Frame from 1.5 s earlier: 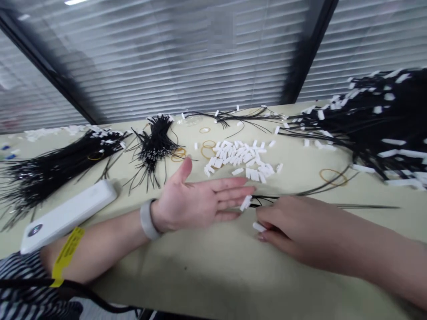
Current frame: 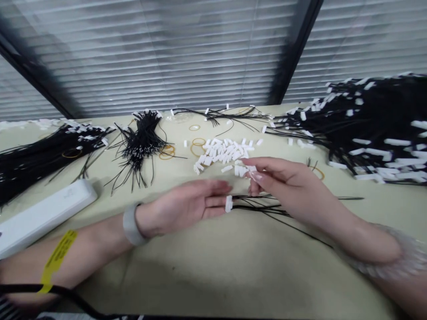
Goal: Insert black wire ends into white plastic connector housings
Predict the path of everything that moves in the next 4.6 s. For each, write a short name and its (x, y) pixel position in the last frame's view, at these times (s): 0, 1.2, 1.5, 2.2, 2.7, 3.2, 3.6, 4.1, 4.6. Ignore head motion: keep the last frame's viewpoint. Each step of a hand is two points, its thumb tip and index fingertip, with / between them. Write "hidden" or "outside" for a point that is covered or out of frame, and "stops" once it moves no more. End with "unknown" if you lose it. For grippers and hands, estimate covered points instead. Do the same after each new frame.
black wire harness with white end plug: (270, 207) (255, 213) (258, 215) (248, 214) (239, 212) (239, 216) (244, 217) (241, 218) (253, 229)
small white connector housing: (250, 170) (229, 191) (228, 196) (228, 201) (224, 214) (221, 219) (220, 215) (218, 198) (225, 198)
left hand: (215, 181)/(235, 187) (232, 208)/(230, 206) (231, 206)/(232, 208) (232, 210)/(229, 212) (220, 213)/(230, 212) (217, 217)/(232, 217) (219, 214)/(230, 215) (223, 206)/(222, 214) (231, 208)/(225, 217)
right hand: (254, 176)/(240, 164) (231, 193)/(232, 188) (230, 195)/(230, 194) (231, 203)/(227, 203) (243, 207)/(249, 218) (248, 211)/(250, 221) (248, 206)/(248, 216) (249, 205)/(256, 213) (243, 205)/(246, 212)

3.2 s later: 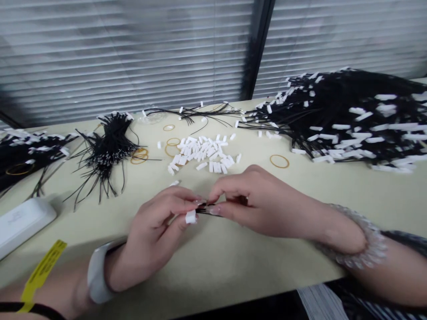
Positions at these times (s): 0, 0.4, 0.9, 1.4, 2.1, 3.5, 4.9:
black wire harness with white end plug: (208, 211) (214, 212) (211, 213) (225, 222) (229, 224) (226, 225) (245, 219)
small white connector housing: (191, 217) (189, 213) (189, 196) (197, 196) (196, 197) (193, 197) (190, 190)
left hand: (189, 215)/(200, 214) (190, 212)/(199, 212) (194, 204)/(193, 212) (202, 205)/(198, 214) (205, 208)/(199, 216) (201, 207)/(198, 216) (196, 202)/(200, 204)
right hand: (214, 205)/(219, 214) (216, 200)/(218, 209) (216, 199)/(226, 206) (213, 199)/(218, 206) (213, 202)/(222, 213) (216, 205)/(225, 205) (226, 174)/(231, 187)

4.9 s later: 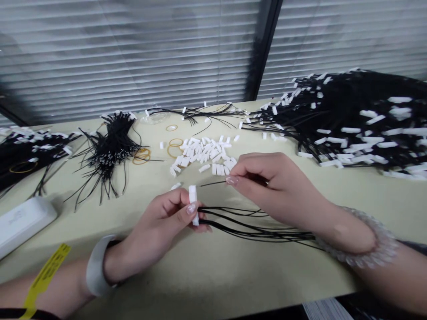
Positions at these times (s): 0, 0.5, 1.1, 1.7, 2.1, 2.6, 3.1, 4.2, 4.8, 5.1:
black wire harness with white end plug: (250, 228) (248, 230) (248, 235) (225, 208) (235, 224) (256, 229) (250, 228) (240, 232) (238, 235) (234, 238)
small white connector housing: (193, 194) (193, 195) (193, 198) (188, 194) (189, 195) (191, 192) (193, 195) (198, 200) (198, 204) (199, 207)
left hand: (199, 207)/(202, 209) (202, 207)/(203, 215) (205, 209)/(204, 218) (198, 206)/(201, 212) (200, 206)/(201, 212) (201, 203)/(201, 209) (202, 205)/(202, 211) (209, 211)/(205, 222) (211, 215)/(207, 226) (211, 218)/(207, 232)
right hand: (230, 178)/(235, 192) (228, 186)/(218, 189) (228, 185)/(222, 186) (215, 214)/(227, 210) (225, 200)/(231, 209) (294, 123)/(280, 107) unknown

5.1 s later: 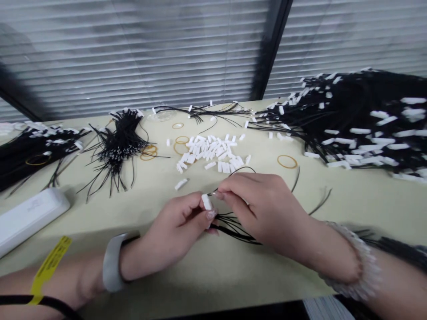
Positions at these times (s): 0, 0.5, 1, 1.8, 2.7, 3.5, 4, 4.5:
black wire harness with white end plug: (242, 232) (250, 222) (248, 217) (253, 218) (250, 237) (252, 246) stops
small white connector housing: (207, 202) (198, 189) (196, 192) (195, 186) (202, 193) (205, 198) stops
left hand: (219, 212)/(214, 226) (212, 197)/(208, 206) (211, 199)/(208, 204) (206, 194)/(206, 201) (212, 203)/(212, 213) (214, 208)/(210, 221) stops
right hand: (226, 192)/(223, 199) (246, 190)/(268, 201) (240, 194)/(244, 206) (343, 103)/(329, 70) (239, 179)/(240, 190) (235, 182)/(248, 199) (242, 182)/(235, 190) (243, 185)/(233, 190)

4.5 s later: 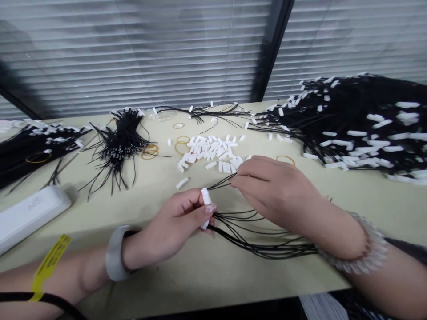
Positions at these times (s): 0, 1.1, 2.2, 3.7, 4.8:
black wire harness with white end plug: (254, 244) (256, 255) (211, 198) (241, 234) (248, 227)
small white connector housing: (206, 196) (201, 196) (181, 177) (200, 191) (194, 182)
left hand: (217, 206)/(212, 219) (213, 207)/(217, 211) (197, 184)/(194, 191) (208, 201)/(208, 211) (205, 191)/(205, 196)
right hand: (244, 184)/(234, 189) (215, 203)/(226, 198) (211, 240)/(225, 221) (226, 186)/(228, 191) (264, 167)/(258, 158)

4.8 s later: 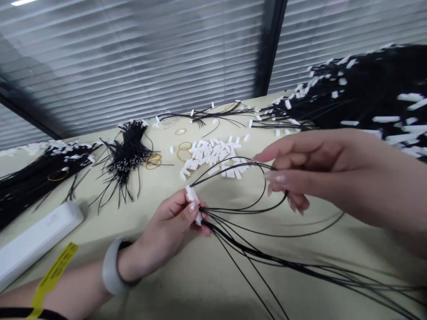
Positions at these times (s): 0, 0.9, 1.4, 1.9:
black wire harness with white end plug: (250, 247) (228, 228) (239, 239) (246, 246)
right hand: (264, 176)/(257, 166) (234, 235)/(253, 242) (247, 216)/(252, 232) (237, 214)/(256, 242)

